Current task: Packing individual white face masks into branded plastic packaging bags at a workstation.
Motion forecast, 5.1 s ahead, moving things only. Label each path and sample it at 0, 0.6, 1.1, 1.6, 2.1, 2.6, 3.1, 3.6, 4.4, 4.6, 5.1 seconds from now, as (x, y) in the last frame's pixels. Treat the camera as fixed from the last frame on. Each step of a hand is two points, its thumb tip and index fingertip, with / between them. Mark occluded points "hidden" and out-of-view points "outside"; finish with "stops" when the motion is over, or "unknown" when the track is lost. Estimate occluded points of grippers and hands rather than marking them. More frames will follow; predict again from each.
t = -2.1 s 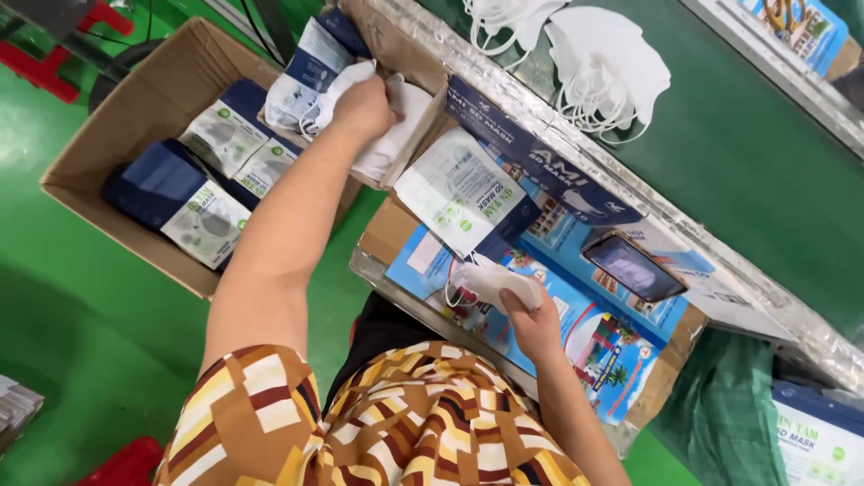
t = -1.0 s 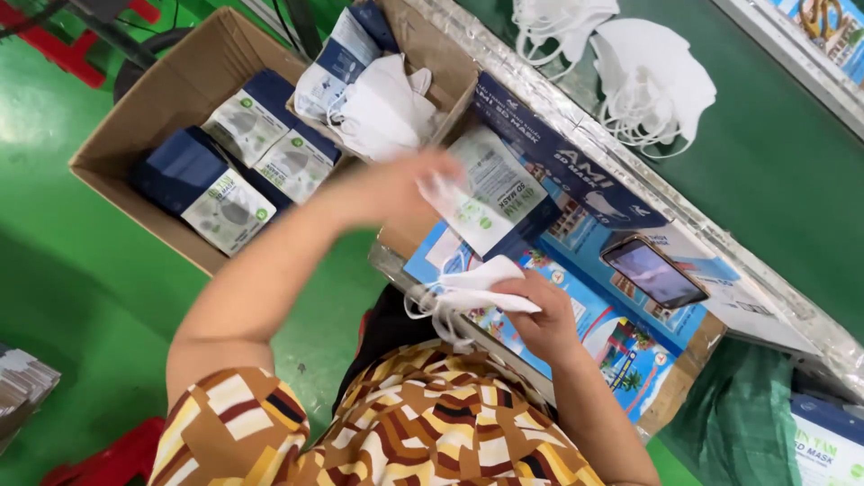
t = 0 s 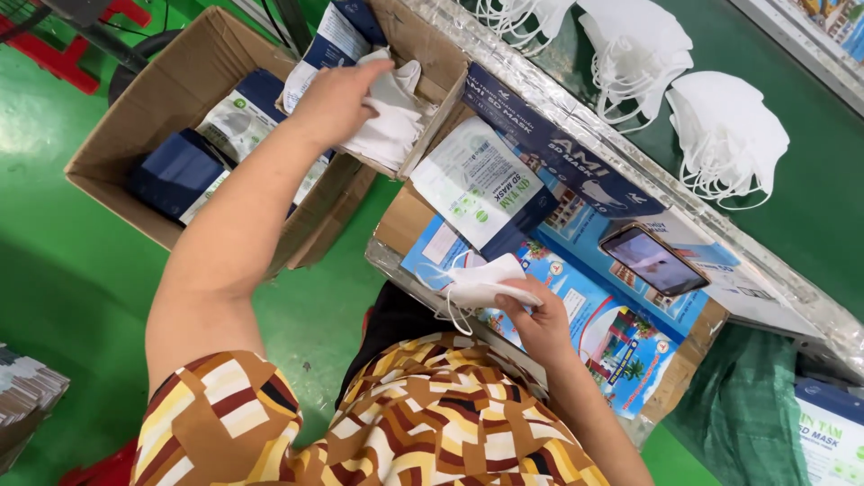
bunch of white face masks: (486, 283) (482, 271) (523, 263) (531, 258) (581, 387) (509, 330) (519, 291) (566, 248) (530, 252) (528, 258) (492, 281)
left hand: (374, 118)/(391, 70) (438, 130)/(463, 62) (494, 233)/(516, 237) (492, 234)/(513, 239) (497, 244)/(504, 224) (515, 277)/(547, 238) (385, 64)/(389, 39) (397, 83)/(398, 49) (393, 99)/(360, 57) (381, 90)/(355, 56) (497, 257)/(511, 244)
right hand: (497, 302)/(499, 292) (487, 279)/(493, 257) (550, 266)/(559, 255) (532, 294)/(548, 282) (605, 361)/(617, 327) (516, 352)/(520, 333) (529, 305)/(545, 282) (571, 266)/(583, 243) (541, 263)/(548, 238) (536, 269)/(543, 249) (507, 295)/(514, 267)

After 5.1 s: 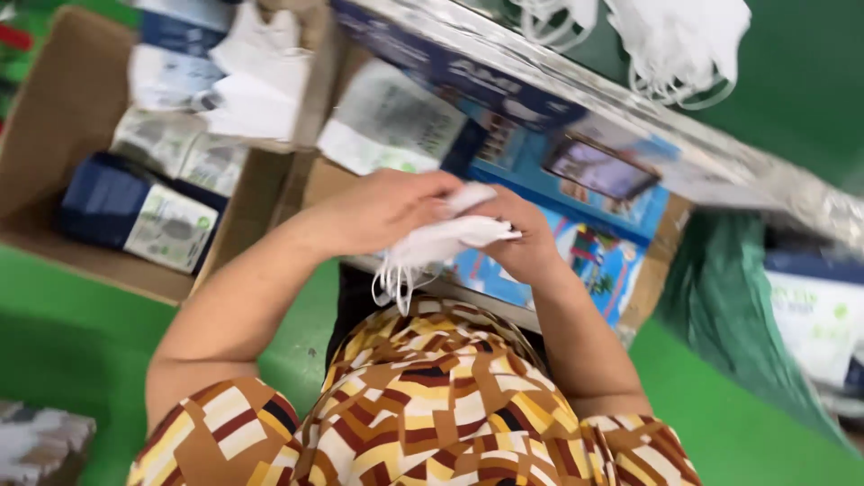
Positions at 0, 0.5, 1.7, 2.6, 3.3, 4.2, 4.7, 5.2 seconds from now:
bunch of white face masks: (445, 240) (494, 223) (507, 229) (522, 220) (519, 209) hidden hidden hidden
stack of white face masks: (682, 40) (682, 40) (682, 40) (682, 40) (682, 40) (682, 40) (766, 81) (678, 196)
white and navy mask bag: (398, 124) (398, 124) (398, 124) (409, 122) (490, 214) (545, 275) outside hidden
left hand: (438, 215)/(454, 196) (477, 242)/(502, 173) (490, 234)/(501, 202) (444, 151)/(435, 150) (512, 221)/(508, 209) (538, 246)/(540, 232) (749, 135)/(766, 58) (597, 197)/(630, 159)
right hand: (467, 250)/(468, 219) (489, 250)/(511, 210) (491, 245)/(516, 213) (533, 252)/(523, 228) (493, 244)/(492, 234) (532, 248)/(531, 243) (728, 314)/(733, 287) (660, 250)/(720, 221)

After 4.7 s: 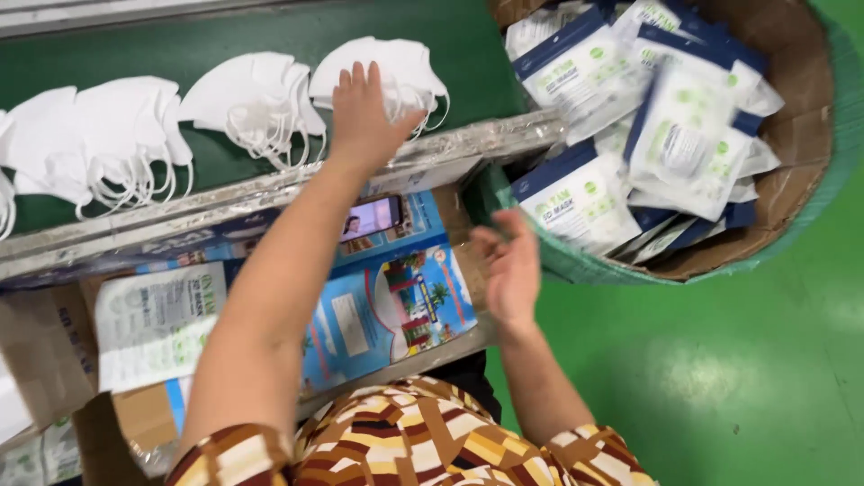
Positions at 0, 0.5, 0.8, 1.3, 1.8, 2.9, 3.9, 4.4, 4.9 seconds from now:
stack of white face masks: (378, 81) (392, 205) (333, 310) (352, 356) (320, 313) hidden hidden hidden hidden
stack of white face masks: (252, 101) (252, 101) (252, 101) (252, 101) (252, 101) (252, 101) (252, 101) (252, 101) (297, 202)
white and navy mask bag: (169, 324) (169, 324) (169, 324) (134, 344) (142, 345) (301, 367) hidden hidden hidden
left hand: (415, 113)/(369, 64) (360, 244)/(357, 199) (327, 346)/(314, 276) (215, 326)/(207, 308) (210, 322)/(201, 323) (330, 337)/(320, 329) (393, 336)/(386, 326) (370, 203)/(361, 176) unknown
right hand: (518, 237)/(507, 213) (424, 245)/(441, 190) (353, 320)/(345, 289) (397, 337)/(374, 334) (360, 323)/(339, 309) (343, 361)/(334, 353) (455, 249)/(444, 239) (501, 312)/(501, 291) (459, 304)/(452, 274)

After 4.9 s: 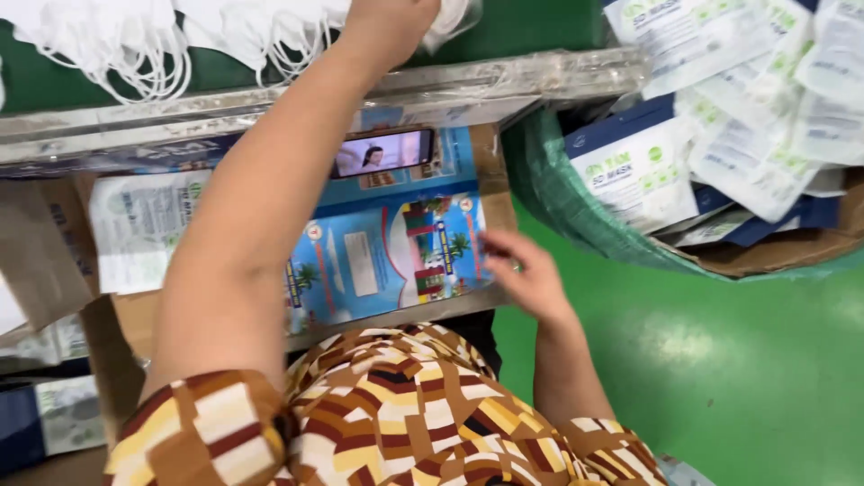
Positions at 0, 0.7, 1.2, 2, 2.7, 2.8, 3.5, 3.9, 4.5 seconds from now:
stack of white face masks: (400, 152) (368, 253) (445, 257) (366, 240) hidden hidden hidden hidden hidden
stack of white face masks: (270, 27) (270, 27) (270, 27) (270, 27) (270, 27) (270, 27) (436, 9) (416, 88) (378, 226)
white and navy mask bag: (149, 229) (149, 229) (167, 244) (262, 269) (325, 292) (322, 315) hidden hidden hidden
right hand: (487, 269)/(486, 236) (366, 265)/(369, 230) (444, 244)/(440, 245) (361, 255)/(360, 240) (370, 286)/(364, 269) (376, 282)/(374, 250) (540, 236)/(533, 218) (505, 217)/(500, 189) (369, 270)/(378, 220)

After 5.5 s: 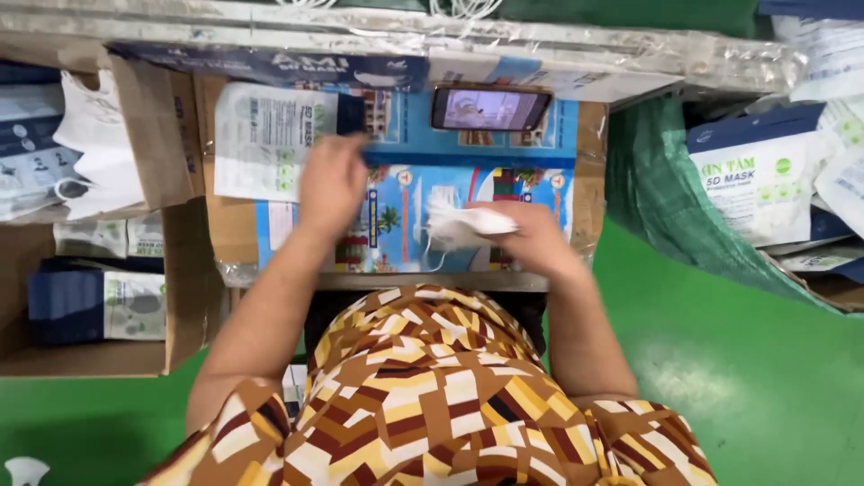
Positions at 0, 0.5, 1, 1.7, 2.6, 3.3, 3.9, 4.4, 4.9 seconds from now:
stack of white face masks: (466, 225) (468, 183) (464, 190) hidden hidden hidden hidden hidden hidden
stack of white face masks: hidden hidden hidden hidden hidden (451, 210) (455, 210) (556, 211) (431, 234)
white and navy mask bag: (283, 142) (277, 133) (389, 174) (433, 217) hidden (784, 202) stops
white and navy mask bag: hidden hidden (301, 146) (301, 146) (301, 146) (301, 146) (301, 146) (279, 144) (319, 155)
left hand: (367, 168)/(369, 141) (337, 133)/(326, 139) (433, 204)/(423, 200) (414, 164)/(408, 166) outside (429, 233)/(453, 160) (437, 231)/(452, 170) (342, 160)/(331, 138) (373, 170)/(362, 175)
right hand: (492, 241)/(474, 217) (484, 218)/(476, 191) (451, 203)/(448, 194) (455, 227)/(451, 199) (644, 202)/(630, 179) (430, 237)/(461, 170) (431, 230)/(460, 180) (513, 201)/(519, 177) (441, 224)/(435, 187)

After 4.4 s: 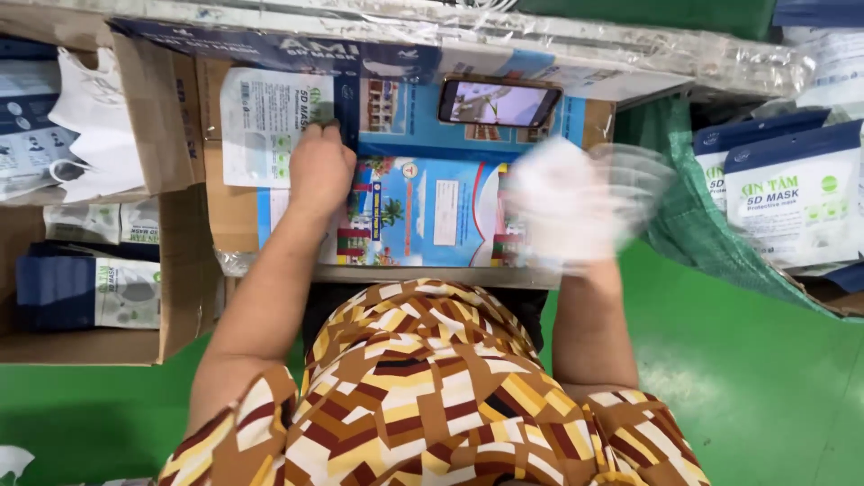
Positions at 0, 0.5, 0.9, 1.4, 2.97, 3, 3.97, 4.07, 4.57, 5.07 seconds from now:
stack of white face masks: (567, 205) (438, 226) (454, 172) hidden hidden hidden hidden hidden hidden hidden
white and navy mask bag: (286, 128) (333, 140) (391, 170) (419, 225) hidden hidden hidden hidden hidden hidden
stack of white and navy mask bags: hidden hidden hidden hidden (161, 226) (161, 226) (161, 226) (161, 226) (137, 210) (74, 227)
left hand: (345, 148)/(334, 125) (377, 159)/(366, 164) (426, 190)/(419, 186) (438, 195)/(440, 193) (164, 308)/(170, 323) (170, 304)/(179, 317) (171, 252)/(169, 266) (185, 240)/(181, 258) (167, 211)/(183, 223) (136, 218)/(127, 218)
right hand: (519, 195)/(526, 170) (447, 216)/(442, 178) (445, 205)/(442, 191) (439, 245)/(427, 228) (587, 159)/(579, 158) (595, 152)/(586, 152) (620, 189)/(620, 189) (610, 198)/(610, 198) (614, 217)/(622, 212) (616, 221)/(614, 213)

